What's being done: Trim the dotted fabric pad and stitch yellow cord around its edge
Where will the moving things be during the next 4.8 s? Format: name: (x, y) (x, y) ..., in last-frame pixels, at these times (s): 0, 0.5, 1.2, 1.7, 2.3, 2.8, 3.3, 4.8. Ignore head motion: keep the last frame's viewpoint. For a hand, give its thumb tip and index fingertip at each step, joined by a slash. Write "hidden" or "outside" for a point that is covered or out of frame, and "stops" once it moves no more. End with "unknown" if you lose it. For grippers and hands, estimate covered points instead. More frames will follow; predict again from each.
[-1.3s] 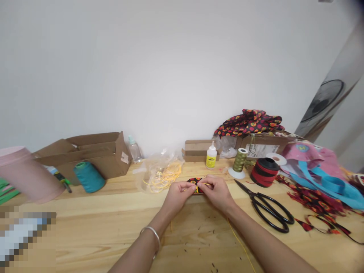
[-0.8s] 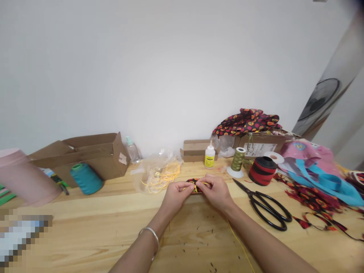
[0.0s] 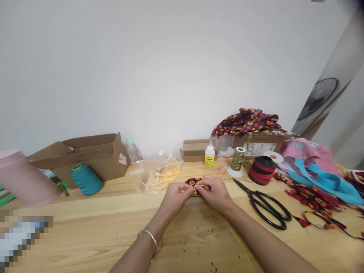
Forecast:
right hand: (197, 185)/(194, 189) (197, 185)/(194, 189) (198, 183)/(195, 189) (197, 185)/(195, 189) (198, 183)/(199, 189) (194, 191)/(187, 184) (194, 190)/(188, 185) (195, 189)/(192, 188)

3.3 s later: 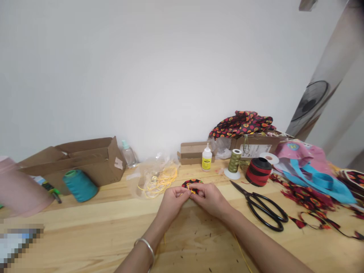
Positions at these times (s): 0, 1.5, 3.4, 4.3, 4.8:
left hand: (192, 191)/(194, 195) (191, 190)/(191, 189) (189, 191)/(189, 187) (186, 190)/(187, 185) (188, 190)/(191, 191)

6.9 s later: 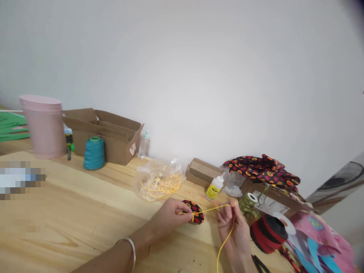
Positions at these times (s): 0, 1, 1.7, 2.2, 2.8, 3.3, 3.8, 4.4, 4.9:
left hand: (192, 214)/(194, 217) (192, 209)/(195, 214) (192, 209)/(194, 214) (192, 209)/(196, 210) (194, 210)/(195, 211) (192, 208)/(194, 212) (193, 212)/(196, 216) (195, 213)/(198, 215) (196, 214)/(196, 211)
right hand: (234, 202)/(232, 206) (195, 210)/(189, 209) (197, 211)/(191, 209) (196, 209)/(192, 210) stops

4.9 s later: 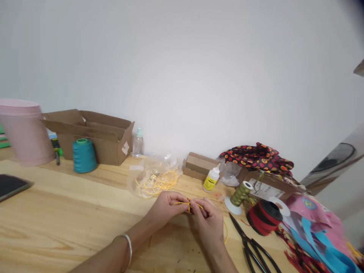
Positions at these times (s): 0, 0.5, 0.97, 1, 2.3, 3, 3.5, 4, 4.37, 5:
left hand: (191, 206)/(191, 204) (192, 206)/(193, 207) (194, 206)/(191, 209) (194, 205)/(191, 209) (190, 202)/(189, 205) (186, 201)/(181, 207) (188, 201)/(188, 207) (192, 203)/(189, 210) (189, 200)/(187, 207) (189, 206)/(193, 210)
right hand: (193, 202)/(188, 204) (194, 202)/(189, 204) (194, 202)/(189, 204) (194, 202)/(190, 204) (192, 203)/(189, 210) (189, 208)/(186, 214) (194, 202)/(188, 205) (194, 201)/(189, 205) (196, 201)/(194, 213) (199, 207)/(192, 198)

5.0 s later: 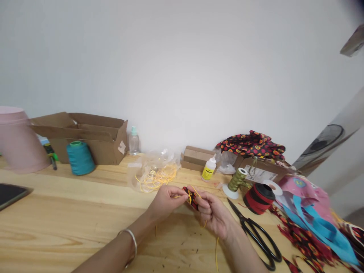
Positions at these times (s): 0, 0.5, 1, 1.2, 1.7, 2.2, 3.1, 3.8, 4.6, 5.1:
left hand: (188, 195)/(192, 198) (188, 195)/(192, 198) (188, 194)/(189, 198) (187, 193)/(187, 198) (185, 194)/(185, 195) (186, 195)/(187, 185) (183, 194)/(183, 186) (184, 195)/(185, 189) (190, 200)/(191, 201) (190, 197)/(189, 197)
right hand: (197, 195)/(191, 188) (188, 198)/(181, 194) (188, 196)/(184, 195) (188, 195)/(184, 194) stops

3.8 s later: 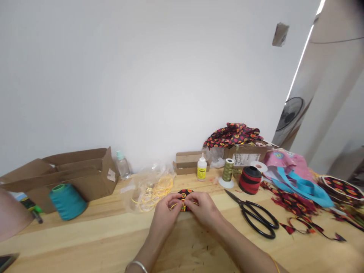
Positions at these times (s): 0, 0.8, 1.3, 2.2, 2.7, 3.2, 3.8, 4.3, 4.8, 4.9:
left hand: (183, 201)/(183, 196) (190, 204)/(191, 205) (189, 201)/(189, 202) (189, 200)/(190, 204) (189, 199)/(186, 210) (188, 198)/(189, 198) (189, 201)/(189, 202) stops
right hand: (187, 201)/(183, 206) (190, 200)/(187, 203) (194, 191)/(192, 195) (189, 197)/(187, 201) stops

